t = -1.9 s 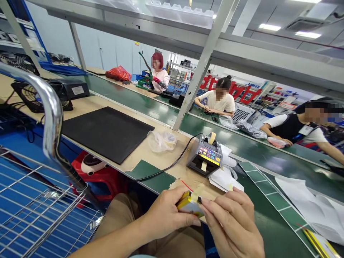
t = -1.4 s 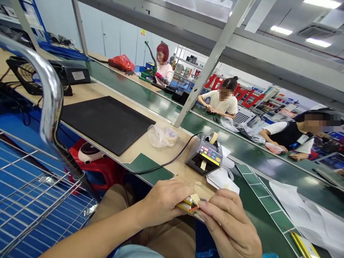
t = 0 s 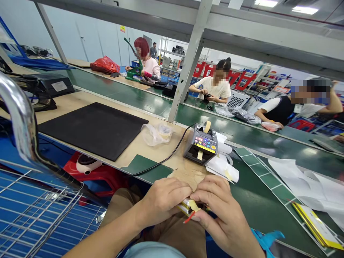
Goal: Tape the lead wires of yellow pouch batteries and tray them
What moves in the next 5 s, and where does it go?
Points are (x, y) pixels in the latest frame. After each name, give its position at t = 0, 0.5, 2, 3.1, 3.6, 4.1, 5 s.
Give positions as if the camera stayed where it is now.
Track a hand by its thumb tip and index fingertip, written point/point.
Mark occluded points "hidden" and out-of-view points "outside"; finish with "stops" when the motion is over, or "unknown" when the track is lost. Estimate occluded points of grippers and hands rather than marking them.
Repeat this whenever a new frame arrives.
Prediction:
yellow pouch battery: (187, 206) (183, 200) (175, 209) (182, 194) (181, 195) (181, 196) (178, 192)
strip of beige tape: (193, 206) (186, 191) hidden (180, 190) (178, 190) (179, 191) (176, 186)
strip of beige tape: (200, 155) (200, 155) (198, 203) (199, 188) (199, 190) (200, 198) (191, 188)
left hand: (192, 207)/(192, 198) (194, 210)/(186, 204) (183, 225)/(183, 203) (186, 205)/(183, 192) (185, 202)/(182, 190) (188, 209)/(183, 194) (183, 203)/(181, 188)
right hand: (193, 210)/(192, 202) (199, 201)/(190, 194) (199, 204)/(207, 202) (203, 191)/(195, 180) (195, 198)/(198, 191) (198, 199)/(201, 196) (208, 196)/(209, 193)

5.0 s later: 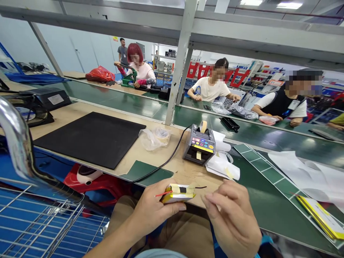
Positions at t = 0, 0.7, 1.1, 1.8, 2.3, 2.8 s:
yellow pouch battery: (177, 195) (179, 204) (181, 208) (179, 203) (181, 199) (184, 205)
strip of beige tape: (175, 188) (179, 201) (180, 207) (180, 188) (179, 195) (179, 203)
strip of beige tape: (190, 190) (192, 201) (192, 208) (192, 193) (192, 196) (193, 202)
left hand: (183, 206)/(180, 191) (185, 212)/(183, 196) (186, 217)/(186, 202) (189, 216)/(184, 200) (186, 209)/(182, 197) (187, 209)/(185, 203)
right hand: (206, 197)/(205, 193) (196, 203)/(195, 206) (196, 209)/(189, 209) (200, 206)/(190, 197) (204, 193)/(195, 191) (196, 199)/(189, 197)

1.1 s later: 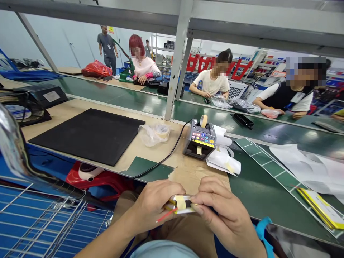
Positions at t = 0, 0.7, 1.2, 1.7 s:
yellow pouch battery: (181, 205) (179, 200) (181, 195) (184, 201)
strip of beige tape: (181, 203) (180, 185) (179, 191) (179, 199)
strip of beige tape: (193, 204) (193, 190) (193, 191) (194, 198)
left hand: (187, 213)/(187, 198) (189, 212)/(185, 196) (186, 205)/(183, 193) (187, 205)/(186, 199)
right hand: (197, 205)/(189, 206) (201, 202)/(190, 194) (204, 189)/(195, 188) (197, 195)/(189, 193)

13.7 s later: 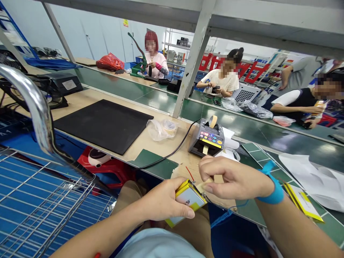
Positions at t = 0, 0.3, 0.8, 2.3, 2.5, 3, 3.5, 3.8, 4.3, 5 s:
yellow pouch battery: (185, 203) (187, 204) (189, 193) (188, 193) (189, 195) (189, 182) (188, 186) (189, 187) (189, 188) (187, 192)
strip of beige tape: (203, 186) (199, 185) (196, 182) (204, 198) (204, 201) (190, 178) (194, 183) stops
left hand: (194, 218)/(193, 196) (195, 221)/(192, 199) (192, 209)/(192, 192) (194, 190)/(196, 186) (194, 192)/(197, 187) (195, 193)/(195, 181) (190, 188)/(193, 179) (192, 189)/(194, 180) stops
right hand: (205, 186)/(221, 188) (201, 187)/(214, 186) (196, 186)/(194, 178) (196, 198)/(194, 197) (198, 195)/(195, 199) (210, 191)/(207, 193) (200, 189)/(195, 188) (201, 188)/(203, 171) (217, 191)/(214, 188) (202, 192)/(194, 188)

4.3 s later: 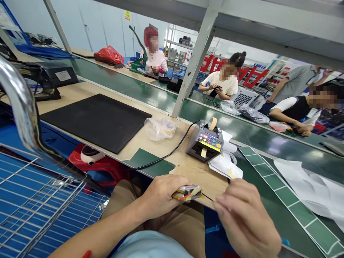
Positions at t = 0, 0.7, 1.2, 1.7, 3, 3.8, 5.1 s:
yellow pouch battery: (187, 193) (185, 198) (189, 199) (191, 203) (185, 198) (180, 187) (177, 208)
strip of beige tape: (195, 191) (193, 190) (193, 197) (196, 207) (188, 188) (179, 182) (181, 185)
strip of beige tape: (204, 153) (204, 153) (204, 153) (204, 153) (204, 153) (204, 153) (206, 178)
left hand: (189, 194)/(193, 186) (189, 195)/(193, 187) (189, 192)/(194, 189) (191, 197)/(195, 193) (191, 210)/(191, 202) (183, 196)/(184, 184) (186, 223)/(183, 199)
right hand: (217, 199)/(214, 197) (200, 199)/(193, 195) (200, 204)/(193, 202) (197, 214)/(200, 205) (198, 196)/(192, 191) (223, 169)/(217, 168) (201, 193)/(204, 190)

